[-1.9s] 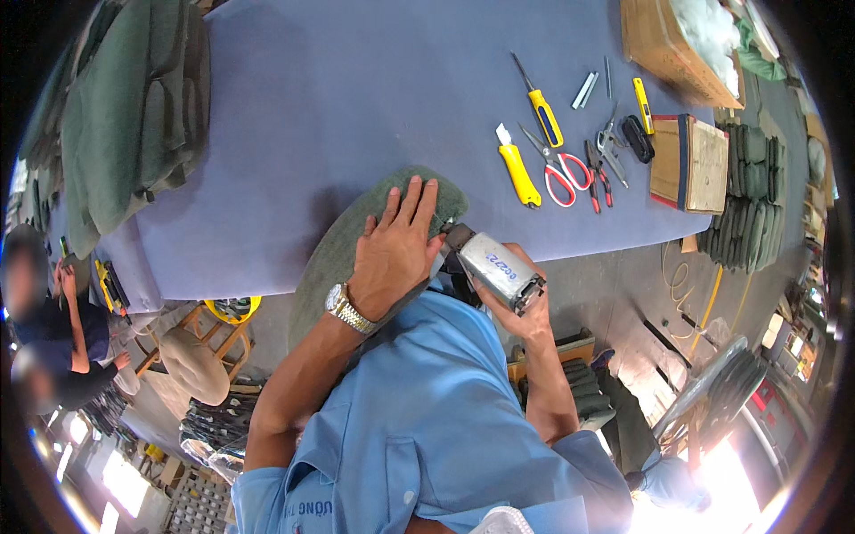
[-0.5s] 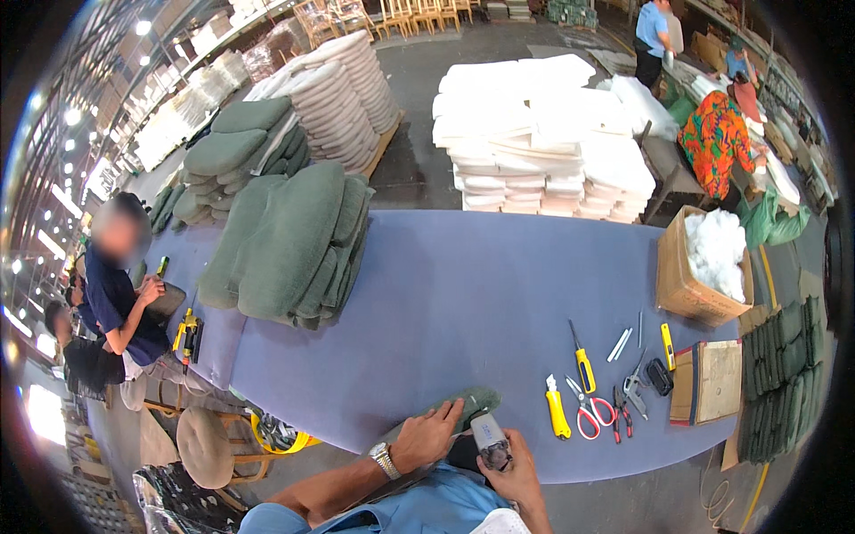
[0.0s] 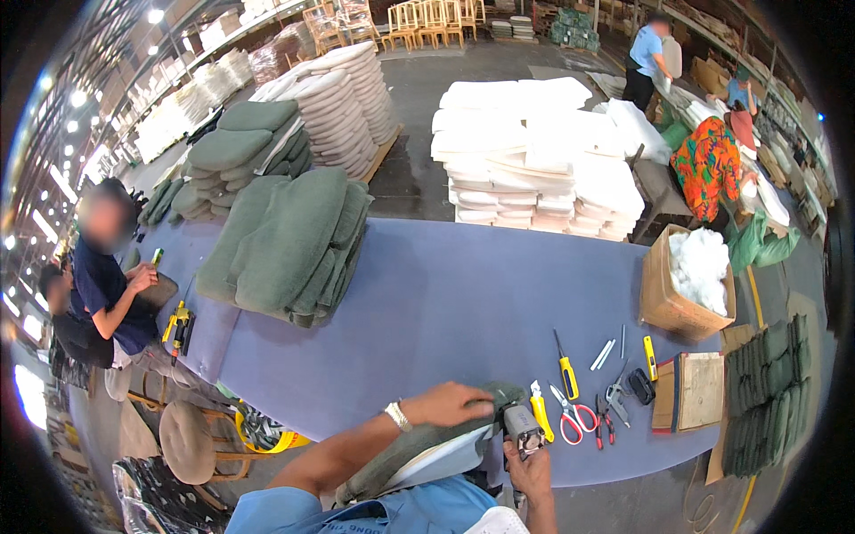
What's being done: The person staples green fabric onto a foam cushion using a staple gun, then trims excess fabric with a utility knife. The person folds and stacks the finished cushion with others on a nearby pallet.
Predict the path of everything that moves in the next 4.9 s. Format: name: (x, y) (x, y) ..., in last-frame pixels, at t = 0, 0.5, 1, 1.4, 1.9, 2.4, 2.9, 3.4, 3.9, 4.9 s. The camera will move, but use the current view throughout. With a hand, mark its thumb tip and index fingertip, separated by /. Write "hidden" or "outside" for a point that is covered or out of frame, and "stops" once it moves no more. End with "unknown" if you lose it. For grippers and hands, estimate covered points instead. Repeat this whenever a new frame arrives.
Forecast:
green fabric-covered cushion: (421, 443) (428, 444) (438, 420) (441, 419) (436, 418) (435, 418) (432, 423) (437, 436) (441, 431) (435, 424)
silver pneumatic staple gun: (522, 427) (520, 429) (519, 451) (518, 457) (520, 454) (519, 456) (512, 463) (510, 451) (507, 458) (502, 466)
left hand: (485, 417)/(494, 388) (490, 406)/(494, 386) (484, 432)/(486, 390) (480, 430)/(485, 388) (479, 429)/(486, 387) (477, 429)/(489, 387) (476, 433)/(484, 391) (464, 399)/(467, 383) (472, 438)/(476, 395) (466, 441)/(472, 397)
right hand: (501, 447)/(509, 444) (506, 442)/(513, 436) (498, 466)/(513, 451) (498, 471)/(513, 451) (498, 470)/(513, 451) (495, 471)/(510, 452) (492, 479)/(504, 458) (489, 464)/(501, 447) (485, 473)/(502, 454) (485, 475)/(494, 459)

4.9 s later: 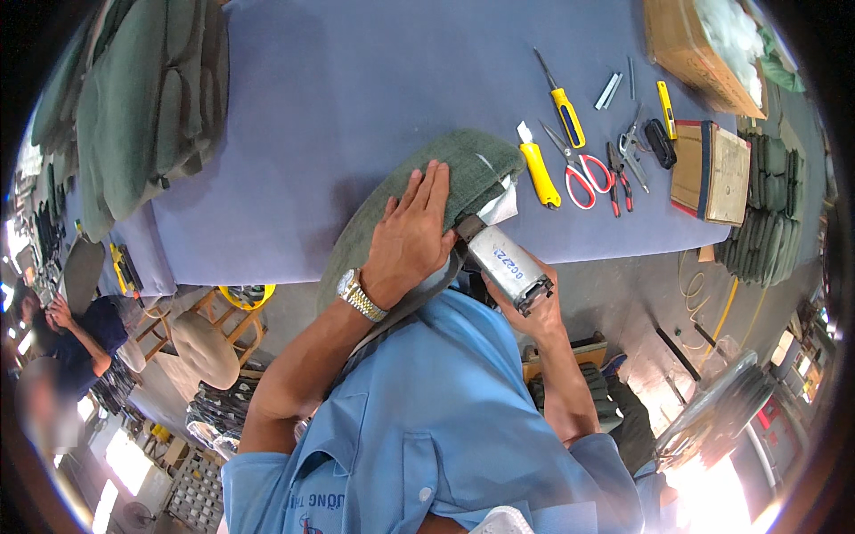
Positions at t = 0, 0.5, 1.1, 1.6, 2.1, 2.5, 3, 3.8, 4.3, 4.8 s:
green fabric-covered cushion: (398, 220) (398, 223) (398, 221) (413, 244) (409, 230) (406, 227) (401, 229) (401, 232) (408, 216) (408, 216)
silver pneumatic staple gun: (506, 263) (505, 260) (506, 266) (498, 250) (498, 268) (493, 270) (489, 286) (483, 283) (462, 268) (449, 237)
left hand: (448, 232)/(440, 166) (440, 234)/(439, 164) (443, 235)/(447, 160) (431, 218)/(423, 169) (432, 246)/(416, 181) (430, 247)/(420, 180) (424, 256)/(421, 185) (426, 250)/(424, 182) (411, 316)/(428, 245) outside
right hand: (486, 279)/(493, 253) (483, 284)/(494, 257) (482, 288)/(490, 258) (476, 275)/(486, 248) (478, 283)/(485, 261) (472, 287)/(479, 264) (474, 299)/(478, 275) (465, 309)/(474, 272) (455, 288)/(460, 263) (435, 273)/(453, 246)

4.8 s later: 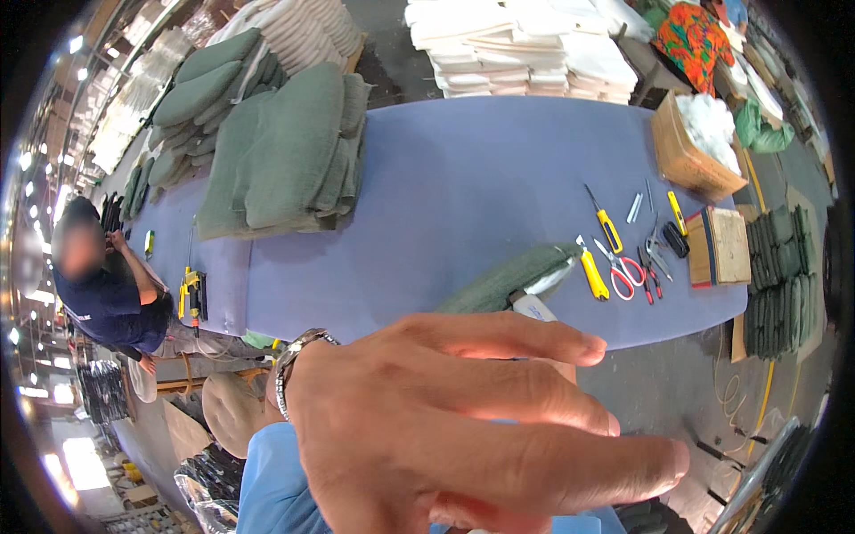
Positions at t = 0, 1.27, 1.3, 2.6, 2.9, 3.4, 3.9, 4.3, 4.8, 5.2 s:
green fabric-covered cushion: (508, 283) (473, 317) (471, 316) (473, 304) (467, 310) (469, 306) (495, 302) (497, 300) (488, 294) (486, 292)
silver pneumatic staple gun: (533, 308) (537, 348) (538, 348) (536, 345) (541, 341) (543, 345) (528, 354) (526, 355) (525, 353) (520, 362)
left hand: (500, 525)/(624, 453) (501, 300)/(513, 286) (503, 305)/(515, 289) (503, 329)/(506, 286) (506, 298)/(515, 278) (508, 323)/(518, 285) (495, 326)/(501, 281) (491, 326)/(500, 280) (490, 331)/(503, 284) (484, 331)/(504, 282)
right hand: (522, 336)/(535, 317) (511, 360)/(528, 347) (512, 363)/(530, 350) (518, 348)/(536, 332) (519, 351)/(536, 334) (522, 353)/(540, 336) (511, 357)/(532, 333) (509, 360)/(527, 331) (507, 357)/(525, 332) (501, 368)/(521, 334)

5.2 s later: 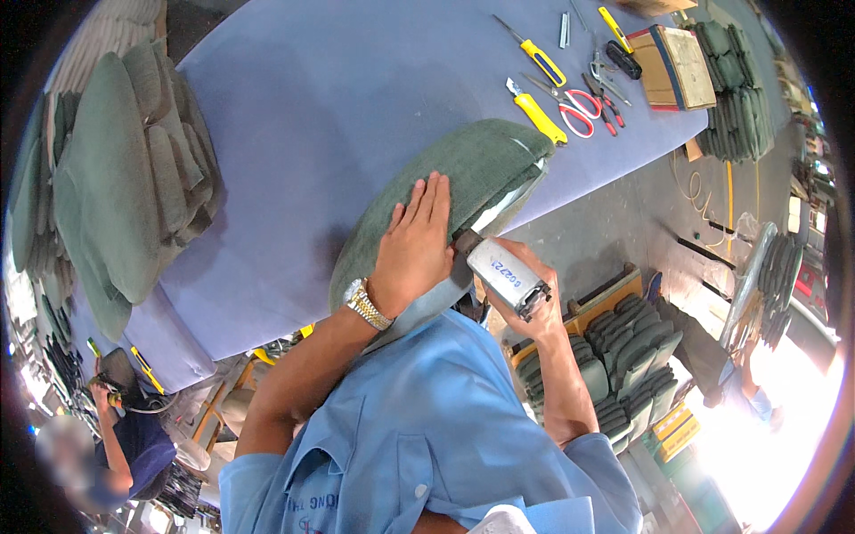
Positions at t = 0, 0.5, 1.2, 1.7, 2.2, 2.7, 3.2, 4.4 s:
silver pneumatic staple gun: (505, 272) (498, 271) (487, 236) (490, 218) (481, 249) (487, 259) (485, 265) (474, 274)
left hand: (441, 243)/(440, 175) (436, 238)/(434, 167) (432, 228)/(429, 161) (400, 178)/(399, 149) (428, 241)/(404, 181) (422, 246)/(396, 184) (425, 244)/(402, 182) (432, 271)/(418, 180)
right hand: (486, 286)/(493, 237) (479, 289)/(489, 242) (467, 257)/(477, 222) (471, 241)/(476, 209) (464, 266)/(471, 221) (470, 277)/(469, 226) (468, 279)/(469, 231) (458, 285)/(455, 244)

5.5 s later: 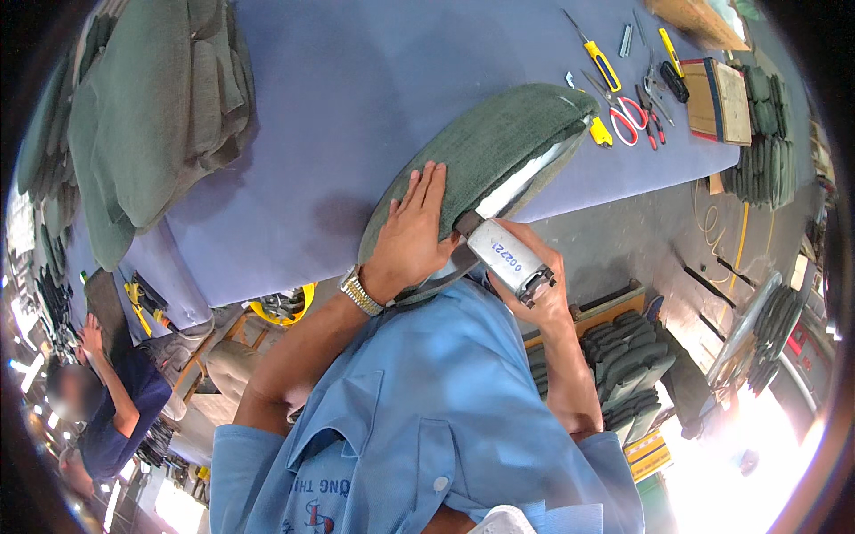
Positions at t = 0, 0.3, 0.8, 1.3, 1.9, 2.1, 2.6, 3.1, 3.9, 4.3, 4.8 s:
green fabric-covered cushion: (468, 180) (469, 180) (470, 180) (471, 180) (457, 182) (466, 182) (477, 178) (475, 174) (474, 169) (450, 177) (462, 164)
silver pneumatic staple gun: (508, 259) (507, 270) (501, 273) (481, 268) (509, 250) (502, 249) (489, 266) (485, 273) (463, 274) (486, 250) (481, 271)
left hand: (449, 237)/(436, 164) (446, 241)/(437, 164) (445, 240)/(440, 166) (449, 244)/(445, 156) (402, 184)/(406, 155) (428, 204)/(427, 165) (433, 246)/(417, 179) (436, 250)/(418, 182) (430, 246)/(404, 174) (414, 238)/(396, 172) (432, 251)/(396, 186)
right hand: (492, 272)/(496, 222) (491, 282)/(495, 230) (486, 285)/(491, 235) (470, 284)/(472, 235) (488, 264)/(494, 226) (486, 263)/(489, 223) (475, 283)/(483, 233) (472, 291)/(473, 238) (456, 293)/(452, 239) (476, 268)/(466, 226) (468, 283)/(466, 235)

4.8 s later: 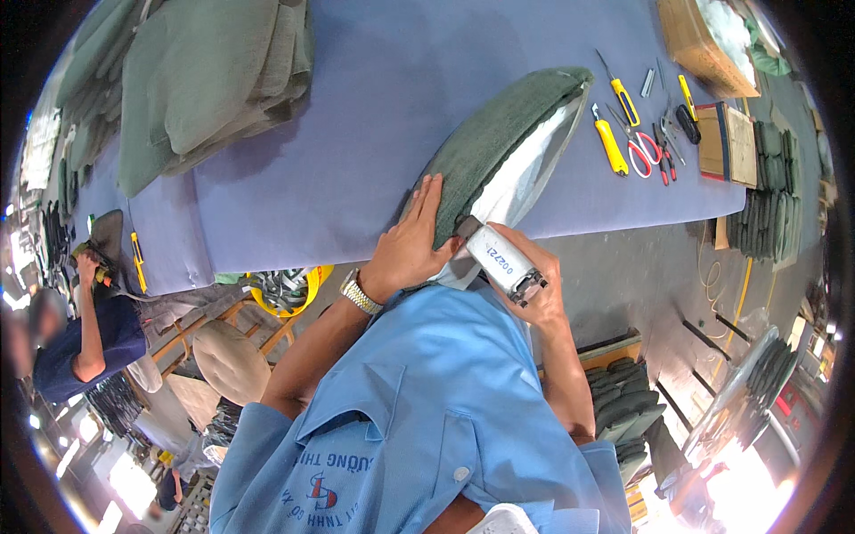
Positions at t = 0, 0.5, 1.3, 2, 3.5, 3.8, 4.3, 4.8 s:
green fabric-covered cushion: (497, 164) (494, 163) (492, 165) (492, 160) (481, 162) (456, 162) (482, 169) (500, 166)
silver pneumatic staple gun: (504, 262) (499, 260) (490, 277) (476, 267) (457, 272) (480, 249) (542, 244) (552, 234)
left hand: (457, 241)/(433, 175) (456, 246)/(432, 178) (446, 251)/(432, 178) (438, 265)/(420, 183) (422, 255)/(397, 194) (433, 275)/(398, 222) (492, 261)/(438, 203) (513, 272)/(447, 230)
right hand: (489, 273)/(495, 224) (490, 269)/(488, 223) (481, 288)/(479, 237) (465, 285)/(466, 231) (453, 287)/(446, 233) (466, 265)/(458, 223) (521, 264)/(518, 223) (541, 254)/(525, 219)

